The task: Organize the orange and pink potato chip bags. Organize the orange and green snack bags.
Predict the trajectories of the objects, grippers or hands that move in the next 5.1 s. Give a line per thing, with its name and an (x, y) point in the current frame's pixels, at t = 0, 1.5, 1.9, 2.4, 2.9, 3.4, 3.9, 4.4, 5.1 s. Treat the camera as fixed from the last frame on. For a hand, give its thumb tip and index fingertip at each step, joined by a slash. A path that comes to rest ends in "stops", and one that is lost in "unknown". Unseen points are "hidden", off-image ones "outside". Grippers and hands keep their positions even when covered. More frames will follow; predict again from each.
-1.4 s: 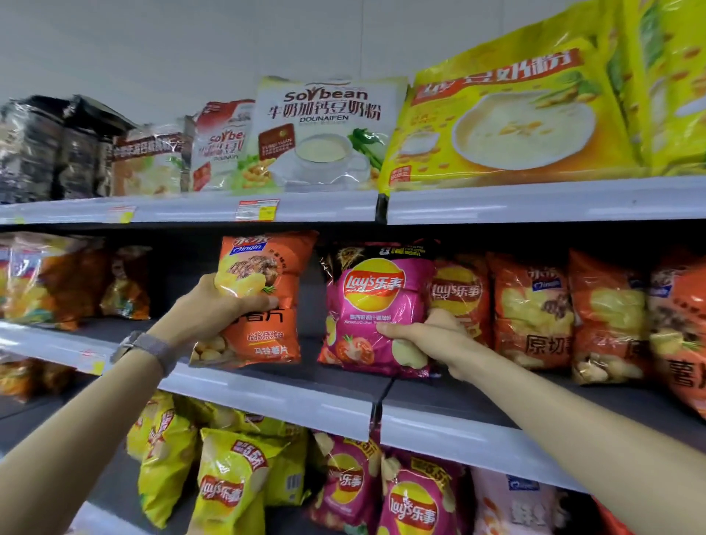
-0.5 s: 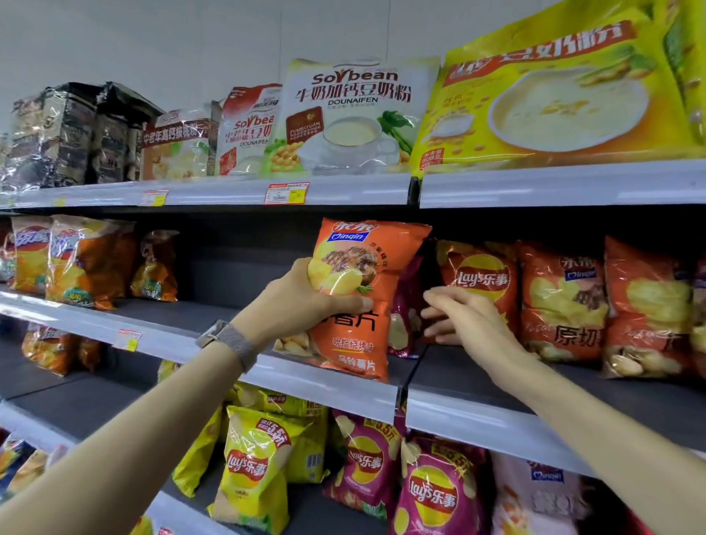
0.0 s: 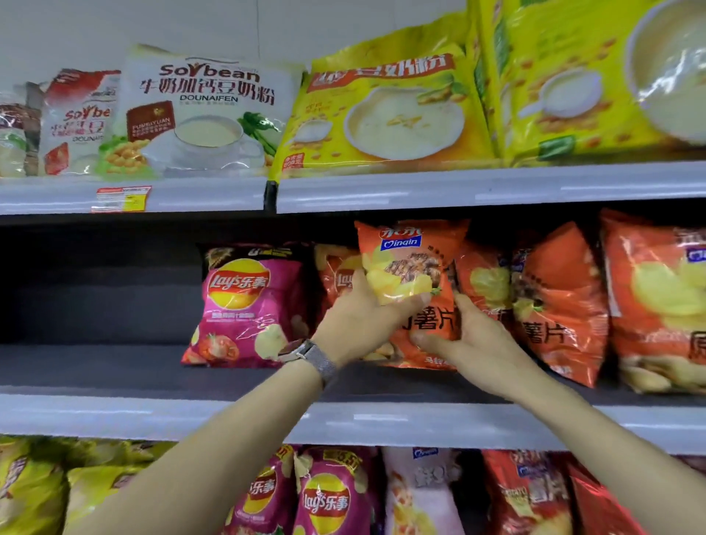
orange Qinqin potato chip bag: (410, 293) (472, 302) (465, 300) (440, 305) (440, 305) hidden hidden hidden hidden
left hand: (433, 297)/(382, 284) (472, 374)/(442, 320) (469, 364)/(439, 324) (663, 439)/(624, 398) outside outside unknown
right hand: (410, 334)/(427, 302) (500, 339)/(512, 324) (497, 344)/(508, 324) outside/(682, 408) outside outside unknown

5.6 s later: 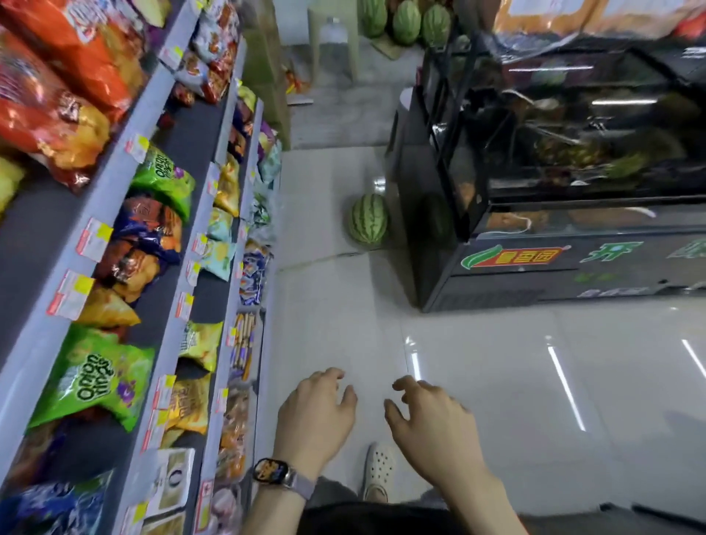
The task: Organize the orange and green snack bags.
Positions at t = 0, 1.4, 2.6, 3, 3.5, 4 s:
left hand: (351, 380)/(345, 363) (257, 143)/(253, 158) unknown
right hand: (387, 395)/(392, 380) (276, 134)/(276, 136) unknown

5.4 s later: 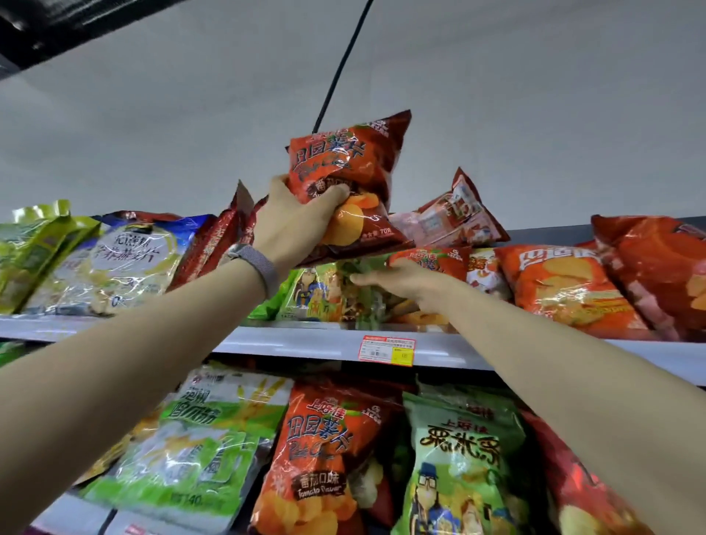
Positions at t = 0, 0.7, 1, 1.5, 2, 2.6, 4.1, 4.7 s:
red-orange tomato chip bag: (345, 185) (437, 277) (435, 277) (414, 280) stops
orange chicken-flavor ridged chip bag: (568, 291) (568, 291) (568, 291) (568, 291) (568, 290) (560, 291) (544, 182) outside
red-orange tomato chip bag: (660, 276) (660, 276) (660, 276) (660, 276) (694, 274) outside (555, 287) (555, 279)
left hand: (343, 181)/(303, 178) (456, 275)/(409, 243) (460, 275)/(407, 241) (550, 263)/(516, 256) (605, 267)/(546, 274) (626, 271)/(544, 275) (617, 154)/(506, 162) outside/(644, 203)
right hand: (352, 278)/(364, 276) (541, 309)/(534, 293) (550, 304)/(552, 295) (657, 265)/(650, 237) (702, 252)/(686, 285) outside (606, 234)/(629, 245) outside

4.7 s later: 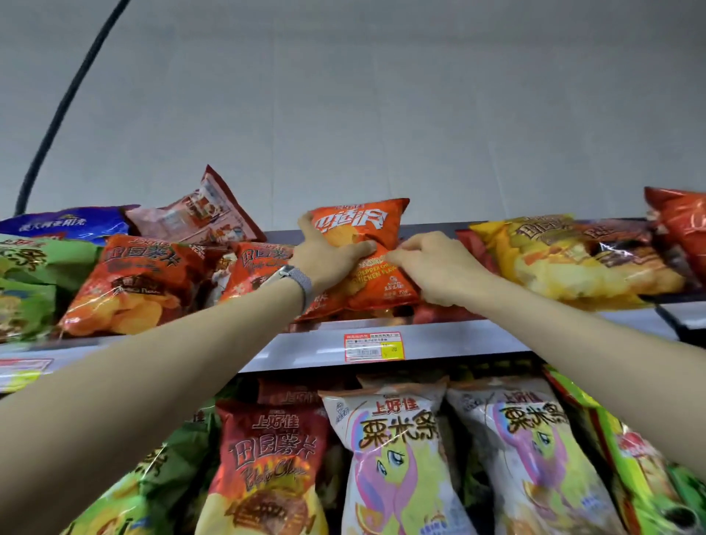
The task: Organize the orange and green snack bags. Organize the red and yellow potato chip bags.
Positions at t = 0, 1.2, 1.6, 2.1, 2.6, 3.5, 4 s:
orange chicken-flavor ridged chip bag: (355, 258) (355, 279) (354, 282) (366, 281) stops
yellow potato chip bag: (546, 263) (546, 263) (546, 263) (546, 263) (546, 263) (543, 269) (552, 238)
left hand: (376, 239)/(313, 215) (370, 267)/(321, 258) (357, 280)/(340, 272) (371, 285)/(352, 262) (414, 295)/(394, 315) (466, 265)/(432, 277) (481, 264)/(470, 287)
right hand: (381, 251)/(387, 262) (382, 300)/(396, 300) (411, 289)/(429, 300) (429, 294)/(448, 299) (452, 287)/(453, 273) (560, 264)/(554, 271) (572, 250)/(609, 195)

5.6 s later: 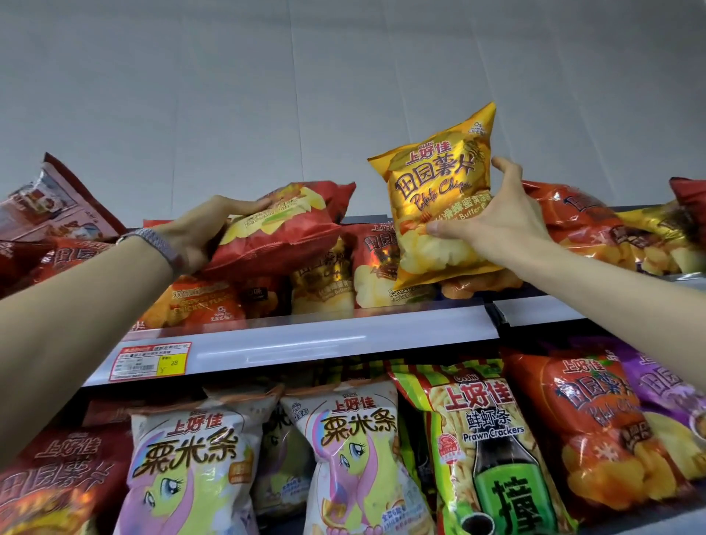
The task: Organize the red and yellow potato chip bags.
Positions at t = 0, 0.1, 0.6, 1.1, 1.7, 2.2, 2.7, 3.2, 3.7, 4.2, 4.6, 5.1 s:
red steak-flavor potato chip bag: (276, 229) (267, 213) (244, 198) (263, 209) (364, 230) (386, 253) (386, 261) (385, 259) (386, 260) (377, 254) stops
yellow potato chip bag: (441, 202) (430, 206) (334, 259) (295, 283) (293, 266) stops
left hand: (273, 190)/(277, 213) (258, 189)/(273, 206) (213, 183)/(242, 198) (239, 189)/(248, 207) (296, 220)/(274, 196) (197, 324)/(208, 239) (231, 291)/(214, 245) (373, 296)/(354, 263) (373, 282)/(350, 278) (503, 254)/(456, 268) (525, 240)/(482, 218) (515, 253)/(460, 219)
right hand: (423, 223)/(494, 159) (415, 222)/(482, 165) (309, 262)/(364, 233) (300, 250)/(316, 261) (335, 242)/(368, 245) (369, 276)/(392, 272) (390, 285)/(408, 266) (409, 267)/(427, 216) (426, 282)/(430, 246) (524, 241)/(535, 262) (633, 222)/(627, 206) (621, 238)/(601, 249)

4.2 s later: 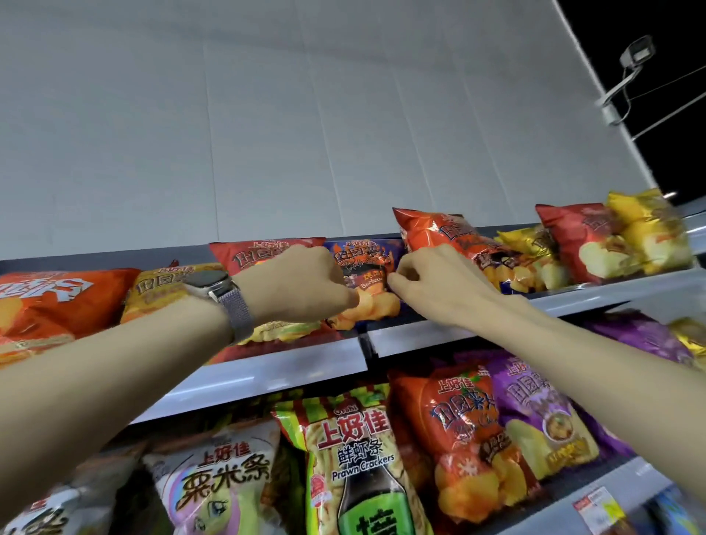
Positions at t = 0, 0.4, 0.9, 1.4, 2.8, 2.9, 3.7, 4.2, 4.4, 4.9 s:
red-orange tomato chip bag: (447, 252) (447, 252) (450, 259) (449, 258) (416, 177) (424, 182) (526, 206) (501, 257) (505, 261) (506, 261)
blue barbecue potato chip bag: (510, 268) (510, 268) (510, 268) (509, 266) (453, 267) (454, 271) (455, 256) stops
left hand: (357, 292)/(328, 303) (399, 270)/(366, 247) (398, 279)/(350, 247) (472, 268)/(437, 259) (448, 176)/(387, 170) (456, 181)/(394, 173) (554, 208)/(501, 190) (533, 255)/(497, 256) (524, 264)/(534, 271) (531, 272)/(527, 284)
right hand: (391, 274)/(404, 292) (488, 251)/(486, 235) (482, 264)/(474, 272) (507, 255)/(511, 251) (450, 273)/(491, 254) (455, 267)/(479, 262) (566, 234)/(555, 238) (537, 273)/(533, 273) (530, 279)/(527, 275) (534, 277)/(533, 281)

